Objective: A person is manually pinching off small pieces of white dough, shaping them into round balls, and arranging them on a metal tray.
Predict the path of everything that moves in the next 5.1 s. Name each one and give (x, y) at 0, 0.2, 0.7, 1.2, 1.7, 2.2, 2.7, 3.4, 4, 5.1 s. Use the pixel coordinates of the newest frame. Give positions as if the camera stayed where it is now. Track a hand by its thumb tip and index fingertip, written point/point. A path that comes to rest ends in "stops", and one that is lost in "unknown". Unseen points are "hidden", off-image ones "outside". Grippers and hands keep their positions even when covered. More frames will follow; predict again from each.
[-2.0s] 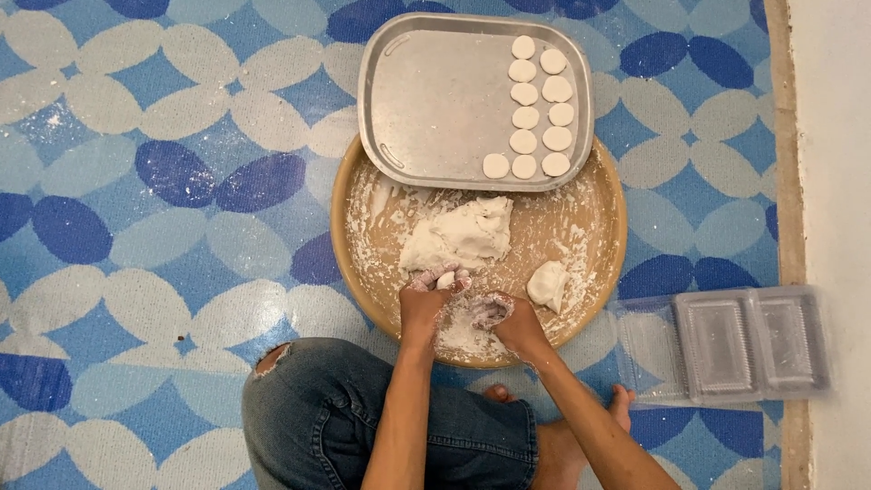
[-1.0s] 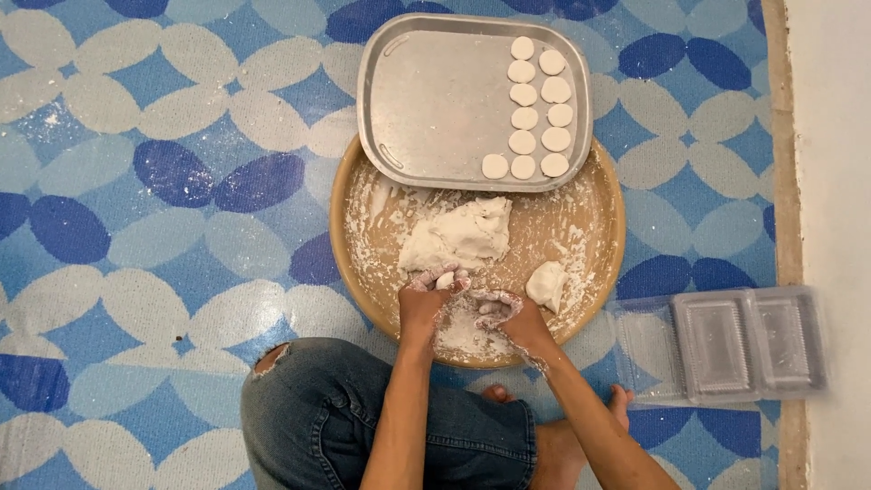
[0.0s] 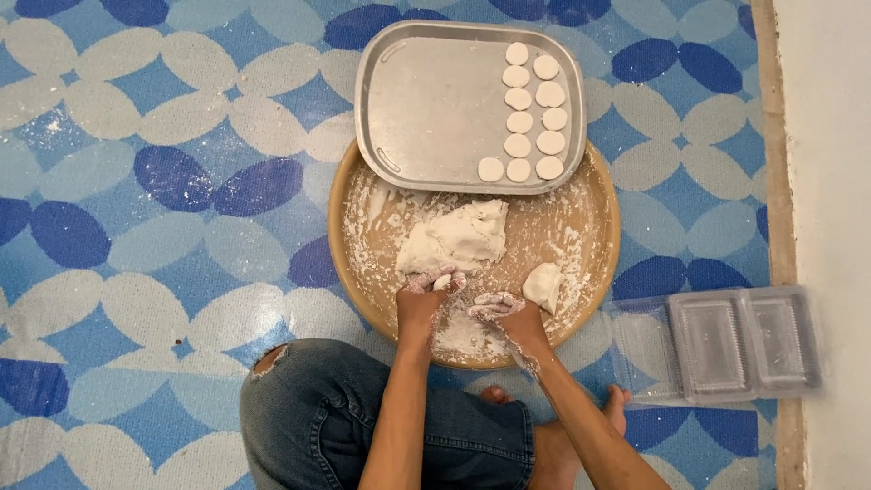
small white dough piece: (442, 282) (443, 282) (444, 283) (443, 282) (458, 290) (501, 293) (483, 302) (459, 314) hidden (478, 313)
left hand: (461, 290)/(447, 278) (462, 287)/(449, 275) (463, 288)/(451, 276) (454, 283)/(448, 278) (452, 282)/(454, 274) (441, 269)/(483, 277) (424, 273)/(478, 255) (451, 277)/(465, 252) (430, 268)/(454, 251) (437, 271)/(503, 259)
right hand: (504, 315)/(489, 301) (474, 323)/(486, 312) (489, 319)/(478, 310) (484, 328)/(479, 320) (502, 303)/(495, 303) (511, 300)/(502, 293) (461, 341)/(458, 319) (490, 346)/(479, 302) (458, 331)/(451, 284) (481, 324)/(474, 279)

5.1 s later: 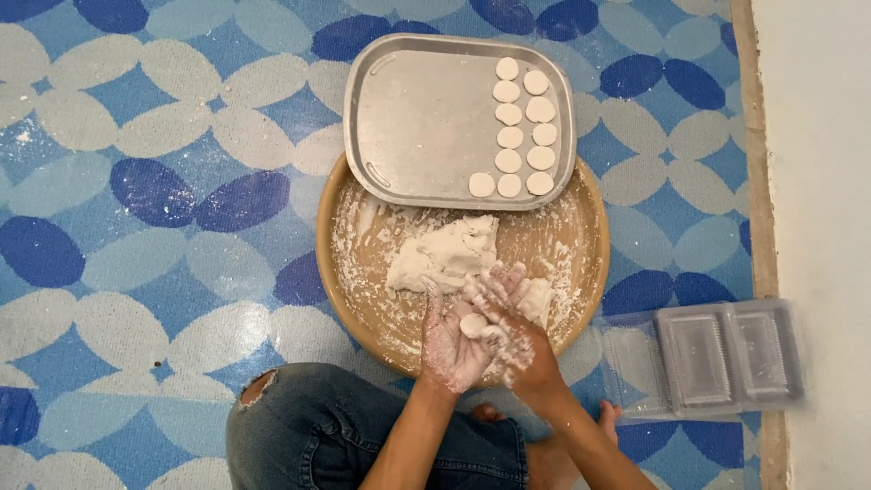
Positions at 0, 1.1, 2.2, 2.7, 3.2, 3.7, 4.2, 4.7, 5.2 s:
small white dough piece: (472, 325) (502, 344) (481, 367) (489, 375) (480, 340) (472, 305) (489, 308) (475, 301) (481, 308)
left hand: (430, 283)/(496, 270) (474, 303)/(522, 309) (453, 292)/(490, 264) (460, 312)/(523, 316) (451, 296)/(484, 310) (474, 303)/(472, 293) (466, 326)/(471, 297) (481, 313)/(478, 298) (475, 322)/(481, 288)
right hand: (476, 338)/(469, 291) (503, 340)/(503, 281) (501, 341)/(479, 285) (548, 305)/(498, 267) (567, 297)/(505, 269) (497, 328)/(490, 292) (502, 321)/(503, 301) (527, 307)/(519, 293) (523, 313)/(520, 288)

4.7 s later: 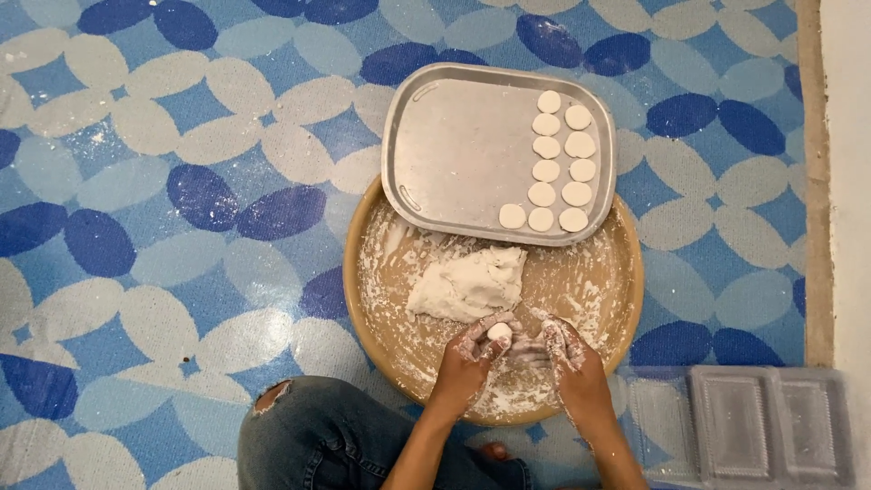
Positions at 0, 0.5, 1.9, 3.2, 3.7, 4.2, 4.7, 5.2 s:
small white dough piece: (499, 333) (505, 341) (476, 341) (512, 365) (513, 381) (524, 385) (511, 390) (527, 382)
left hand: (505, 347)/(503, 331) (499, 355)/(508, 321) (462, 330)/(477, 316) (479, 326)/(528, 319) (519, 337)/(536, 338) (517, 347)/(535, 335) (482, 328)/(520, 319) (508, 322)/(559, 309)
right hand: (553, 345)/(546, 330) (548, 351)/(547, 325) (559, 345)/(555, 313) (538, 339)/(526, 293) (545, 367)/(514, 294) (595, 348)/(552, 285) (548, 353)/(518, 298) (543, 399)/(542, 346)

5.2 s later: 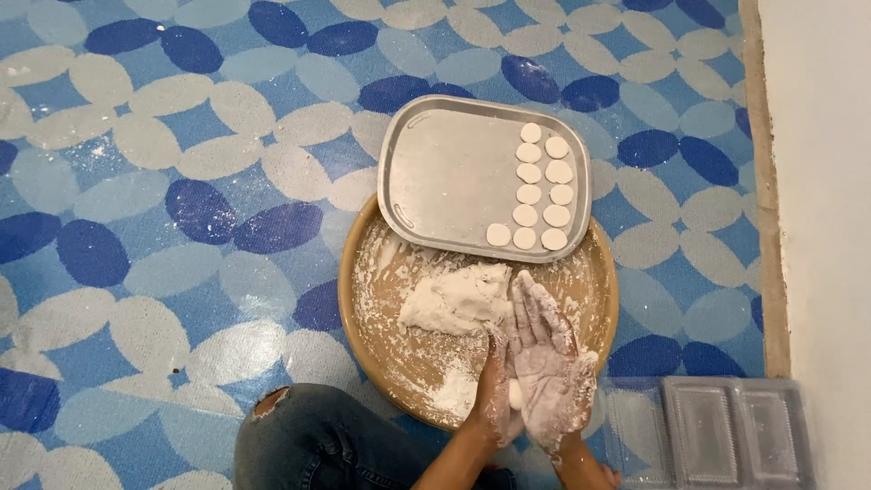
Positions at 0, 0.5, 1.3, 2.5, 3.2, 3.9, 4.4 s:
small white dough piece: (514, 393) (509, 400) hidden (488, 365) (516, 360) (504, 366) (492, 371)
left hand: (496, 335)/(542, 323) (509, 362)/(532, 346) (441, 323)/(473, 313) (446, 311)/(479, 335) (479, 342)/(523, 333) (440, 322)/(506, 300) (449, 313)/(527, 313)
right hand: (530, 409)/(527, 358) (561, 364)/(535, 292) (457, 391)/(463, 316) (489, 336)/(492, 282) (524, 339)/(552, 295) (442, 385)/(441, 328) (504, 347)/(495, 267)

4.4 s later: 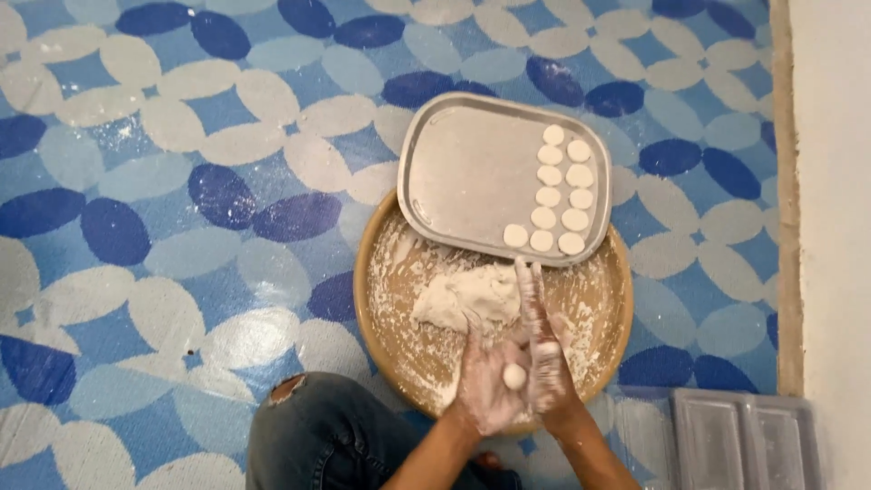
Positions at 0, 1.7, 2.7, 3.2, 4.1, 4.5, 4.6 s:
small white dough piece: (514, 376) hidden hidden hidden (502, 385) (477, 356) (476, 355)
left hand: (470, 317)/(548, 322) (454, 376)/(518, 393) (470, 349)/(497, 362) (471, 324)/(515, 354) (497, 377)/(511, 361) (472, 358)/(467, 350) (476, 357)/(471, 349)
right hand: (534, 349)/(524, 272) (460, 389)/(475, 323) (481, 368)/(512, 303) (466, 392)/(482, 323) (524, 359)/(538, 308) (517, 394)/(523, 365) (512, 395)/(517, 359)

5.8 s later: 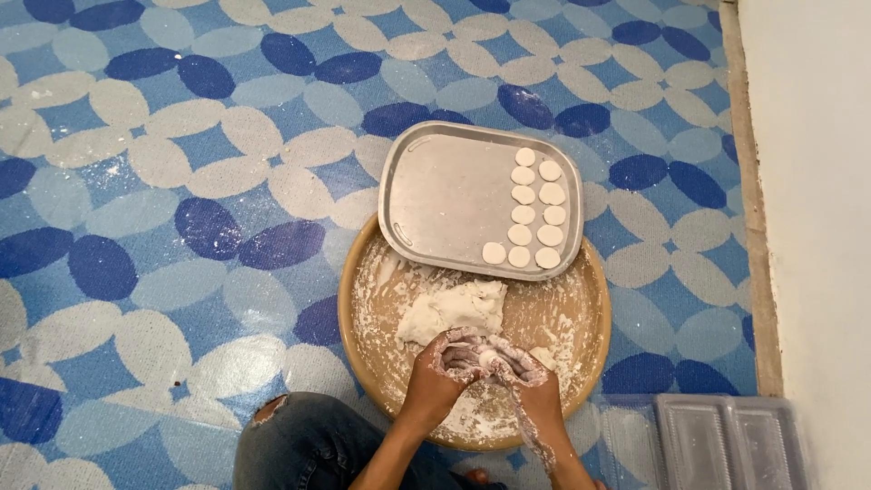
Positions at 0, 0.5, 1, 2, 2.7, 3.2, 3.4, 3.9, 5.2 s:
left hand: (485, 378)/(463, 333) (478, 368)/(460, 336) (480, 375)/(462, 333) (483, 378)/(466, 336) (473, 363)/(457, 329) (479, 371)/(457, 331) (481, 375)/(465, 331) (485, 379)/(469, 334) (477, 364)/(462, 335)
right hand: (488, 377)/(497, 349) (501, 388)/(509, 353) (502, 379)/(510, 345) (486, 360)/(490, 351) (517, 347)/(508, 320) (487, 369)/(495, 342) (486, 364)/(494, 341) (499, 366)/(502, 342) (506, 374)/(514, 360)

